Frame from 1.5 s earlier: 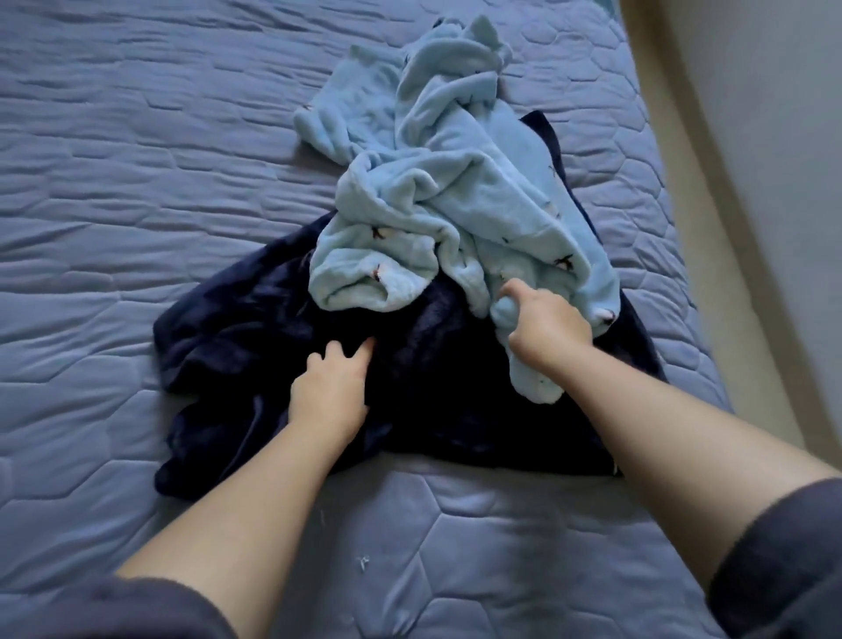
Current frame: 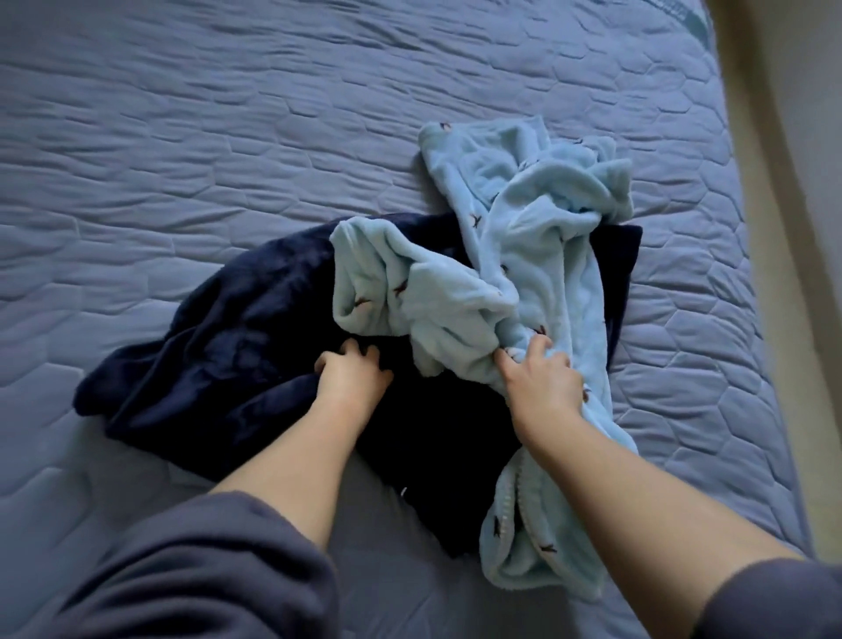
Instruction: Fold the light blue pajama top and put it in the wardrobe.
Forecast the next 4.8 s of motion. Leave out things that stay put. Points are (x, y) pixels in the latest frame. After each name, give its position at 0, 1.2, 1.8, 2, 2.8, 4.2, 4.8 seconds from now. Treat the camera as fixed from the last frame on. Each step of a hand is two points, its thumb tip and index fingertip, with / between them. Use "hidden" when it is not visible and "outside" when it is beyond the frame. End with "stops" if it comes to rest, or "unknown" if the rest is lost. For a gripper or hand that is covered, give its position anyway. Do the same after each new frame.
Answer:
light blue pajama top: (520, 290) (227, 321) (368, 366) (402, 356) outside hidden hidden
dark navy fleece garment: (322, 356) (9, 378) stops
left hand: (370, 375)/(378, 366) (114, 403)/(123, 377) (397, 577)/(352, 494) (574, 631)/(482, 508) unknown
right hand: (523, 387)/(506, 349) (222, 502)/(191, 457) (631, 477)/(606, 459) (682, 493)/(663, 480) unknown

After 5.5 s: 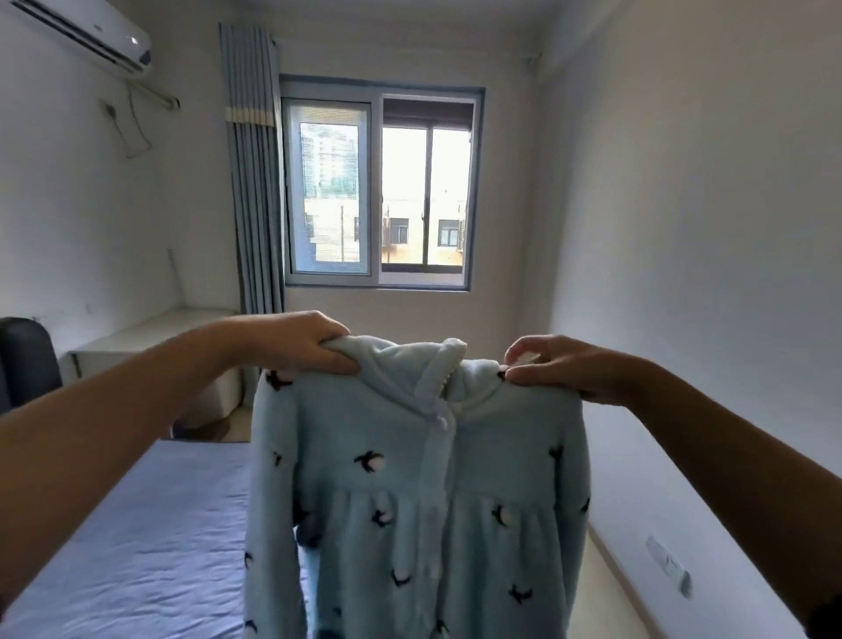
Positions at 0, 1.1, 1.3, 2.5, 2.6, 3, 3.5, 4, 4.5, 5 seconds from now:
light blue pajama top: (421, 507) outside outside outside outside outside outside outside outside outside
left hand: (361, 368)/(345, 370) outside outside outside outside outside outside outside outside outside
right hand: (504, 376)/(501, 372) outside outside outside outside outside outside outside outside outside

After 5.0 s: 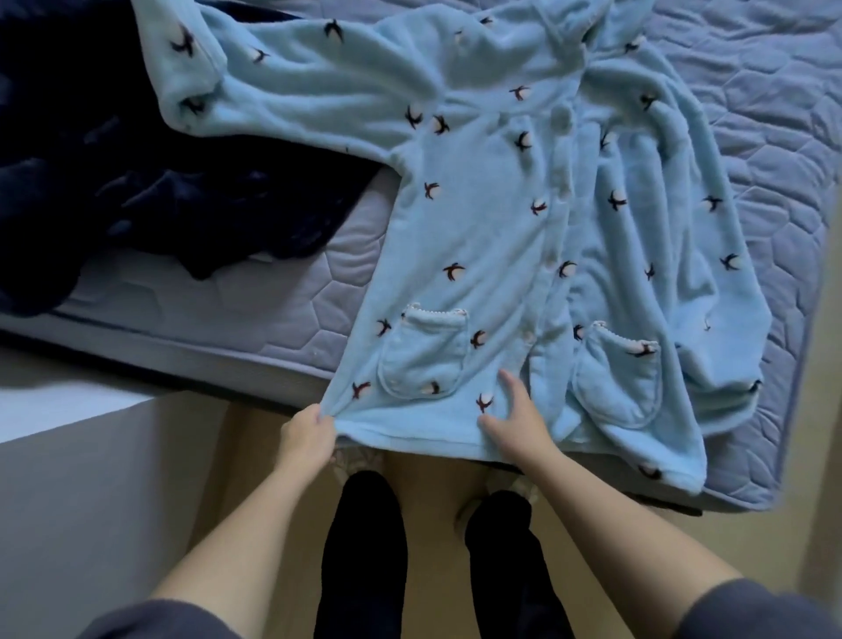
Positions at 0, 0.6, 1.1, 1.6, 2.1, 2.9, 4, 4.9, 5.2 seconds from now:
light blue pajama top: (539, 244) (548, 247) (571, 251) (537, 250) (560, 241) (647, 233) (570, 253) (627, 213) (663, 150)
left hand: (321, 418)/(333, 424) (578, 450)/(580, 410) (571, 446)/(556, 428) (731, 335)/(711, 320) (812, 283)/(786, 265) (681, 396)/(655, 380) (695, 454)/(683, 442) (830, 208)/(821, 195) (838, 161)/(830, 160)
right hand: (481, 414)/(498, 371) (670, 451)/(692, 435) (714, 386)/(700, 392) outside outside (812, 345)/(792, 335) (772, 302)/(770, 303) (841, 256)/outside outside

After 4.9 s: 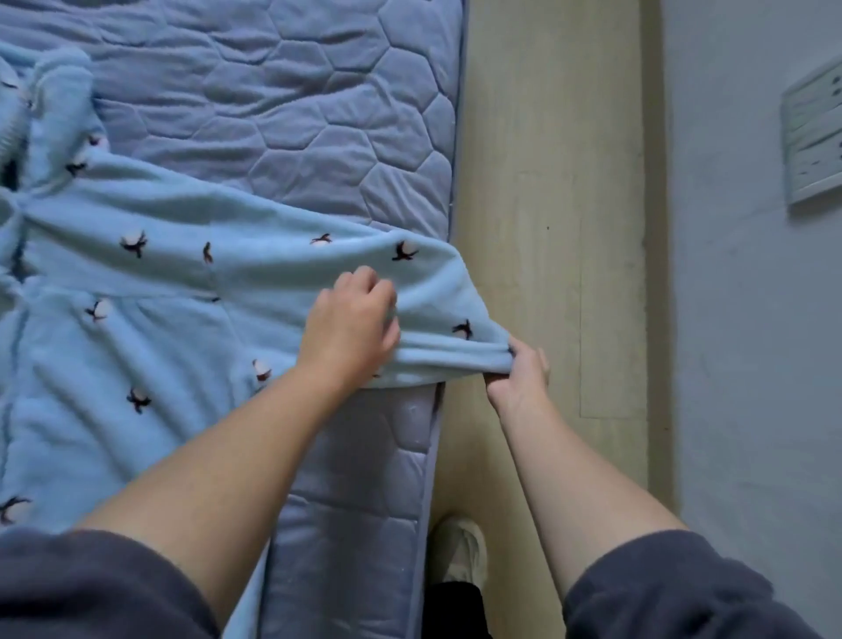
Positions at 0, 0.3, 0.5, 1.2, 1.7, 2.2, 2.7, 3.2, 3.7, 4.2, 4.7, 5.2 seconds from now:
light blue pajama top: (118, 382) (176, 277) (197, 238) (206, 329) (169, 328) outside outside (229, 175) (116, 52) outside outside outside
left hand: (396, 316)/(389, 297) (416, 242)/(414, 241) (420, 181)/(412, 194) (458, 342)/(431, 284) (396, 321)/(359, 268) (576, 343)/(575, 315) (581, 256)/(578, 220) (735, 192)/(722, 206) (791, 204)/(795, 205) outside outside outside
right hand: (497, 343)/(524, 340) (545, 360)/(560, 340) (591, 334)/(595, 326) (651, 300)/(630, 290) (672, 295)/(633, 280) (808, 234)/(764, 217) (817, 306)/(775, 240) (773, 309)/(775, 256) (796, 309)/(764, 292) (507, 410)/(477, 355) outside (92, 410)/(126, 375)

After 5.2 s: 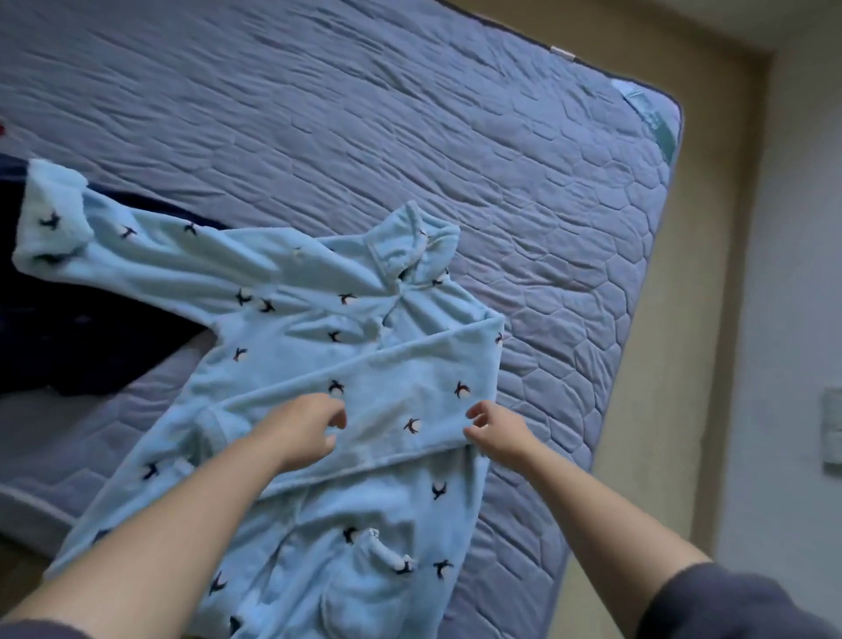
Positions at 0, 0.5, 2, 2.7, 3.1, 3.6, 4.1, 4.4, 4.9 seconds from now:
light blue pajama top: (335, 428) (364, 396) (322, 435) (315, 421) (315, 421) (315, 421) (315, 421) (260, 364) (234, 352)
left hand: (332, 429)/(345, 420) (429, 354)/(421, 337) (190, 420)/(190, 423) (252, 449)/(278, 414) (265, 461)/(284, 416) (219, 443)/(227, 395) (111, 360)/(109, 318) (42, 244)/(33, 203) outside
right hand: (467, 427)/(468, 413) (493, 345)/(478, 330) (352, 496)/(342, 451) (334, 427)/(349, 392) (374, 392)/(406, 374) (324, 400)/(358, 373) (191, 382)/(204, 337) (101, 276)/(124, 244) (106, 278)/(132, 266)

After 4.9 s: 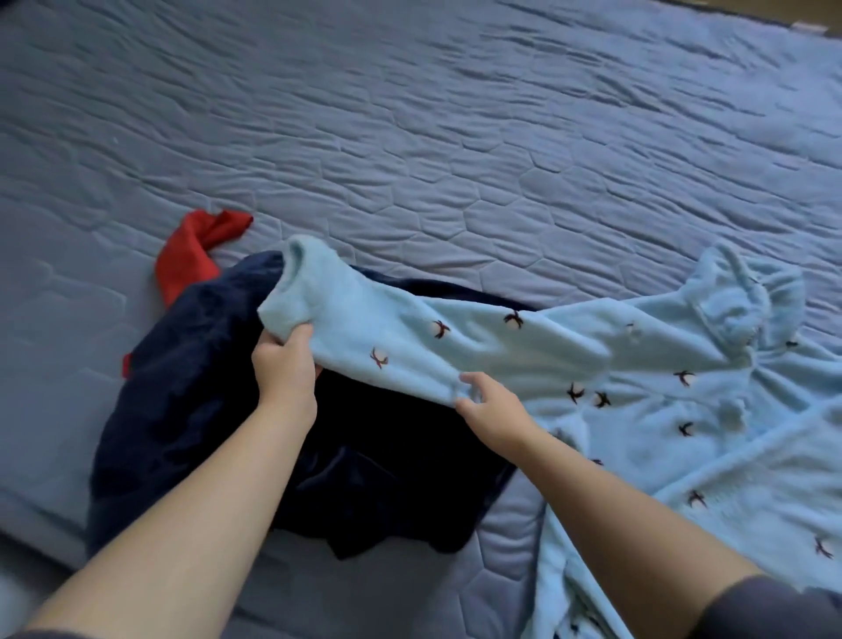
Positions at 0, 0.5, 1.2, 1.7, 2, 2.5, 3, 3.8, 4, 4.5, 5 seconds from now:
light blue pajama top: (710, 501) (794, 531) outside (762, 572) (737, 538) (703, 505) (711, 533) (711, 533) (708, 543) (733, 557) (766, 577)
left hand: (314, 326)/(306, 302) (499, 442)/(532, 409) outside (684, 546)/(665, 523) (644, 452)/(645, 450) (577, 435)/(589, 429) (656, 530)/(649, 471) outside outside outside outside
right hand: (458, 395)/(460, 371) (531, 259)/(473, 319) outside outside/(827, 559) (730, 424)/(732, 393) (631, 325)/(629, 306) (694, 493)/(698, 446) outside outside outside outside

